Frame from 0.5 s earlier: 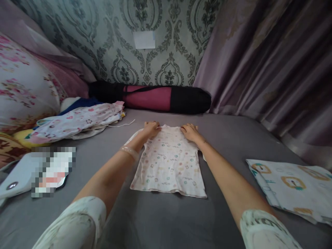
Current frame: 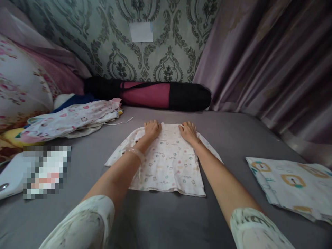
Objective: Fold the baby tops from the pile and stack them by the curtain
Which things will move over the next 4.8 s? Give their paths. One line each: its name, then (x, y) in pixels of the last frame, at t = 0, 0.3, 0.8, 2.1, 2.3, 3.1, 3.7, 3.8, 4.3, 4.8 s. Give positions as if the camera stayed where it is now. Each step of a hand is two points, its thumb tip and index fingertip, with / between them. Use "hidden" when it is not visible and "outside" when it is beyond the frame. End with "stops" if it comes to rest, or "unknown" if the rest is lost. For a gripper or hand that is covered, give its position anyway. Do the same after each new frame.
left hand: (160, 124)/(156, 124) (160, 124)/(156, 122) (186, 136)/(189, 134) (199, 143)/(194, 134) (199, 143)/(195, 134) (195, 140)/(193, 132) (195, 141)/(193, 133) (196, 141)/(193, 133) (198, 141)/(193, 133) (156, 153)/(157, 142)
right hand: (180, 126)/(182, 126) (189, 124)/(187, 124) (216, 157)/(222, 164) (234, 140)/(233, 140) (236, 140)/(237, 146) unknown

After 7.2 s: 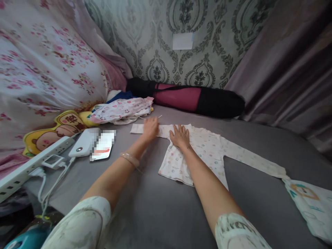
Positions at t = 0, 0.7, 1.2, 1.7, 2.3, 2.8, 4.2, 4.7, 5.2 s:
left hand: (159, 123)/(158, 120) (166, 130)/(163, 126) (147, 127)/(146, 123) (160, 136)/(160, 133) (169, 141)/(170, 143) (164, 143)/(162, 141) (167, 159)/(163, 155) (187, 154)/(186, 150) (187, 155)/(179, 143)
right hand: (171, 131)/(175, 126) (171, 131)/(175, 126) (171, 131)/(174, 126) (219, 144)/(215, 142) (226, 157)/(217, 154) (230, 166)/(227, 169) (225, 181)/(228, 180) (189, 161)/(190, 151) (208, 163)/(214, 155)

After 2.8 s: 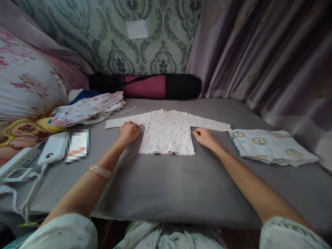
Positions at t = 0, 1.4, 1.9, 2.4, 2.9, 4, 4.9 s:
left hand: (140, 129)/(139, 128) (145, 140)/(141, 138) (162, 132)/(161, 130) (162, 133)/(154, 126) (169, 139)/(163, 132) (160, 138)/(155, 130) (162, 139)/(155, 132)
right hand: (194, 132)/(194, 135) (190, 143)/(194, 142) (164, 137)/(164, 130) (179, 135)/(184, 128) (171, 133)/(173, 126) (160, 125)/(161, 119) (156, 115)/(156, 110)

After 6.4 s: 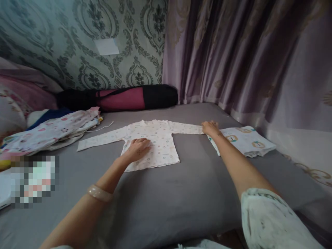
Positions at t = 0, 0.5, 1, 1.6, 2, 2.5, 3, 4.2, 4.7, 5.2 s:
left hand: (149, 147)/(151, 143) (162, 143)/(162, 137) (162, 134)/(162, 132) (171, 130)/(169, 124) (173, 132)/(170, 122) (172, 131)/(167, 120) (138, 126)/(141, 128) (139, 131)/(138, 124) (137, 132)/(139, 126) (137, 134)/(138, 125)
right hand: (202, 128)/(201, 128) (198, 123)/(199, 124) (188, 108)/(187, 109) (200, 103)/(198, 108) (187, 99)/(186, 102) (177, 99)/(176, 104) (152, 109)/(153, 116) (162, 126)/(161, 121) (159, 127)/(164, 122) (159, 126)/(164, 122)

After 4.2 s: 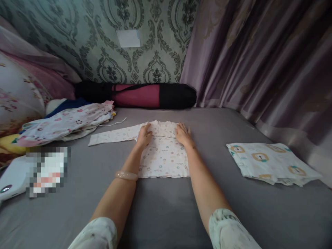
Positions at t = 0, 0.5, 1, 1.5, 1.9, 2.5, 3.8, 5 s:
left hand: (151, 132)/(151, 124) (149, 134)/(152, 127) (149, 135)/(151, 126) (155, 135)/(156, 128) (155, 134)/(155, 129) (154, 134)/(152, 129) (135, 133)/(135, 128) (96, 138)/(89, 141)
right hand: (177, 130)/(176, 125) (174, 130)/(178, 126) (173, 130)/(178, 125) (157, 134)/(155, 128) (166, 132)/(170, 126) (175, 131)/(179, 125) (145, 128)/(147, 123) (146, 128)/(146, 124)

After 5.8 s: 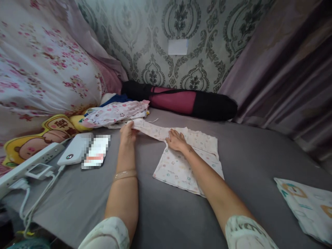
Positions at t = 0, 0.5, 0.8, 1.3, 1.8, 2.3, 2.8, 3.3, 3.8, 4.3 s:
left hand: (133, 122)/(134, 121) (150, 113)/(152, 112) (167, 115)/(165, 118) (193, 137)/(193, 138) (172, 131)/(174, 127) (173, 140)/(174, 133) (175, 139)/(175, 133) (183, 141)/(185, 134) (186, 141)/(182, 133) (186, 140)/(179, 133)
right hand: (166, 138)/(169, 132) (164, 141)/(166, 132) (182, 133)/(179, 132) (201, 134)/(192, 137) (198, 141)/(198, 136) (204, 140)/(205, 136) (212, 144)/(210, 135) (185, 142)/(183, 135) (192, 142)/(192, 135) (199, 142)/(203, 137)

